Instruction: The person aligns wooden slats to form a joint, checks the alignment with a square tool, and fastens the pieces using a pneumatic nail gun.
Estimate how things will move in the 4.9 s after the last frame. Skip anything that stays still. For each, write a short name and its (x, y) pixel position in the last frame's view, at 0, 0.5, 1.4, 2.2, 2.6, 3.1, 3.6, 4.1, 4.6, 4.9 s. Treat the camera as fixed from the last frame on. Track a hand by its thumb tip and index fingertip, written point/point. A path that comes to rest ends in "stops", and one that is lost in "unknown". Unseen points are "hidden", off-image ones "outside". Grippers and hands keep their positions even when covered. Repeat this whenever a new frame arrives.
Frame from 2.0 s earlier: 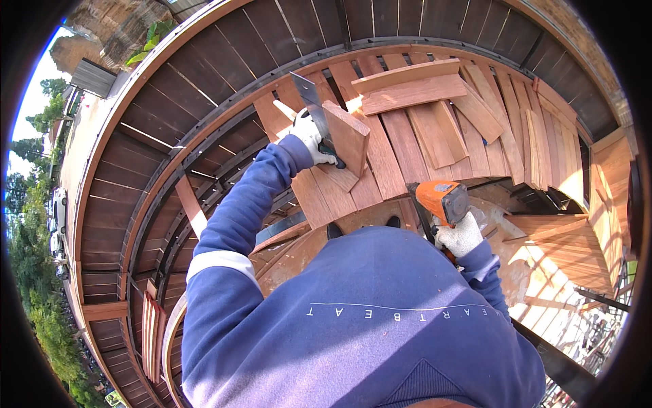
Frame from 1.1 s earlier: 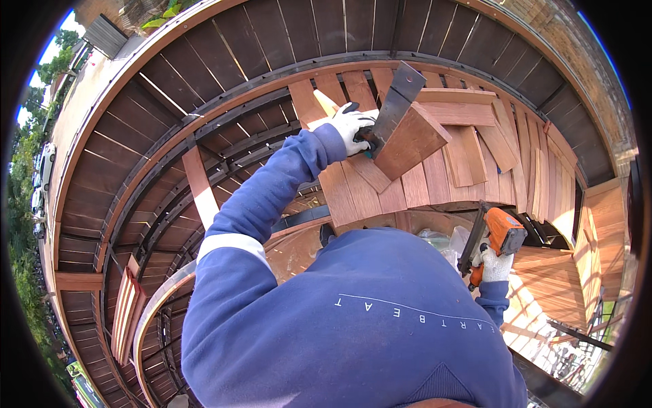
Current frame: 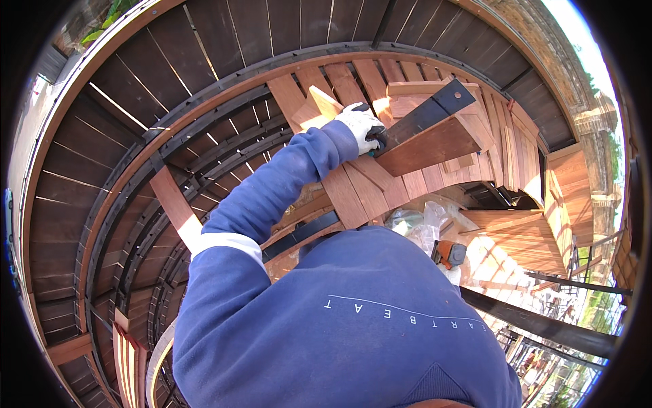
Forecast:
orange pneumatic nail gun: (448, 254) (437, 253) (432, 253) (432, 219) (439, 216) (454, 231) (444, 225) (429, 217) stops
try square with teal handle: (421, 118) (375, 52) (376, 64) stops
wooden slat assembly with perpendicular arm: (413, 153) (413, 153) (413, 153) (376, 141) (339, 183) (364, 176) (369, 179) (364, 175) stops
left hand: (373, 144)/(378, 134) (373, 88)/(377, 83) (359, 77)/(357, 64) (393, 169)/(353, 151) (343, 204)/(324, 198) (362, 201)/(352, 190) (376, 206)/(364, 208) stops
right hand: (438, 267)/(439, 266) (428, 266)/(430, 264) (426, 262)/(427, 263) (438, 229)/(438, 226) (442, 227)/(441, 225) (451, 246)/(450, 237) (442, 249)/(441, 223) (432, 239)/(427, 214) stops

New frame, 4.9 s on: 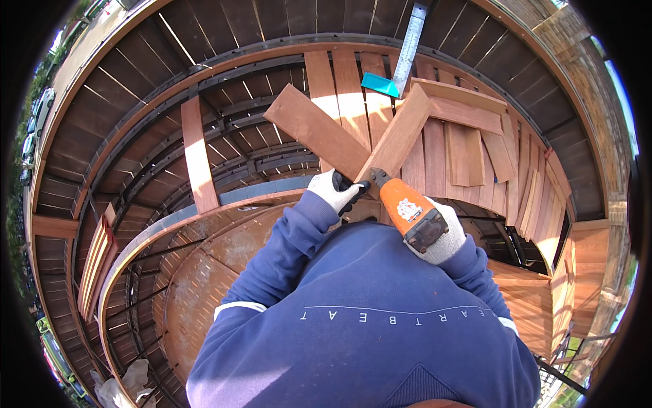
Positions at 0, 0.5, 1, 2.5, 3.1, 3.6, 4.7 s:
orange pneumatic nail gun: (409, 209) (435, 207) (443, 210) (429, 220) (412, 221) (405, 207) (408, 204)
wooden slat assembly with perpendicular arm: (359, 145) (360, 150) (390, 152) (429, 135) (440, 153) (418, 163) (419, 160)
left hand: (365, 186)/(355, 188) (364, 180)/(357, 174) (367, 194)/(366, 166) (413, 158)/(404, 103) (408, 152)/(411, 126) (396, 138)/(381, 123) (397, 141)/(383, 126)
right hand: (404, 234)/(404, 205) (420, 235)/(423, 217) (428, 234)/(431, 215) (415, 245)/(420, 224) (406, 246)/(416, 217) (402, 231)/(402, 205) (405, 226)/(408, 203)

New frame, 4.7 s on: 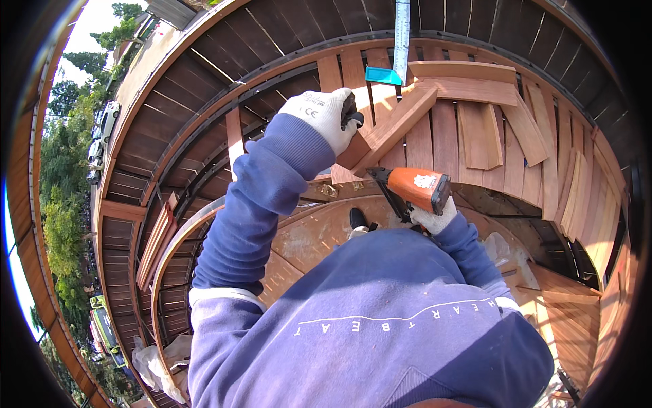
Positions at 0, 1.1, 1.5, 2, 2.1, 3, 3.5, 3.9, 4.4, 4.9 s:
orange pneumatic nail gun: (416, 189) (428, 217) (420, 207) (418, 205) (419, 204) (497, 243) (568, 188) (562, 143) (555, 137) (565, 159)
wooden slat assembly with perpendicular arm: (381, 133) (343, 120) (341, 120) (345, 126) (345, 126) (418, 139) (361, 142) (357, 128) (354, 86) (356, 68)
left hand: (355, 118)/(343, 108) (361, 145)/(382, 112) (351, 148)/(377, 109) (343, 147)/(367, 111) (343, 147)/(368, 111) (438, 177)/(434, 134) (285, 103)/(304, 82) (230, 124)/(257, 125) (229, 123)/(255, 108) (259, 100)/(256, 94)
right hand: (414, 212)/(415, 188) (412, 230)/(415, 213) (404, 222)/(408, 203) (407, 217)/(404, 198) (407, 214)/(404, 197) (479, 254)/(485, 244) (570, 205)/(589, 191) (568, 160)/(580, 140) (559, 154)/(571, 130) (484, 113)/(495, 76)

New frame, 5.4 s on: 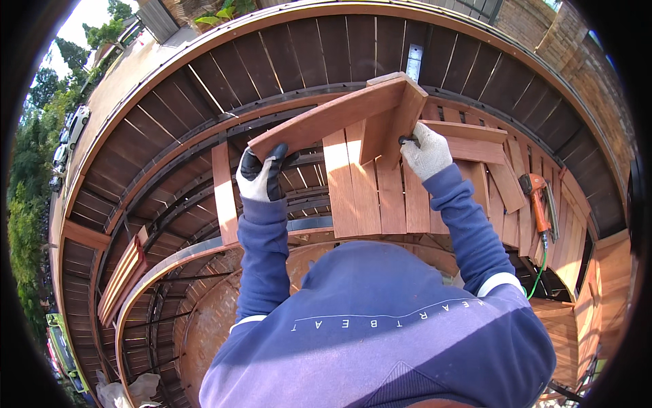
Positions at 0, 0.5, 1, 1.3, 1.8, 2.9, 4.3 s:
wooden slat assembly with perpendicular arm: (362, 116) (351, 118) (368, 126) (367, 129) (379, 119) (399, 117) (389, 124)
L-shaped two-slat wooden piece: (471, 143) (471, 143) (471, 143) (451, 144) (501, 149) (474, 171) (476, 160)
left hand: (279, 148)/(272, 135) (259, 174)/(304, 150) (340, 155)/(371, 148) (361, 160)/(382, 145) (394, 131)/(410, 126) (426, 133)/(423, 120) (425, 136)/(422, 123)
right hand: (405, 141)/(406, 129) (392, 127)/(393, 117) (419, 129)/(419, 105) (474, 134)/(469, 125) (503, 179)/(513, 169) (450, 189)/(481, 165) (463, 171)/(506, 143)

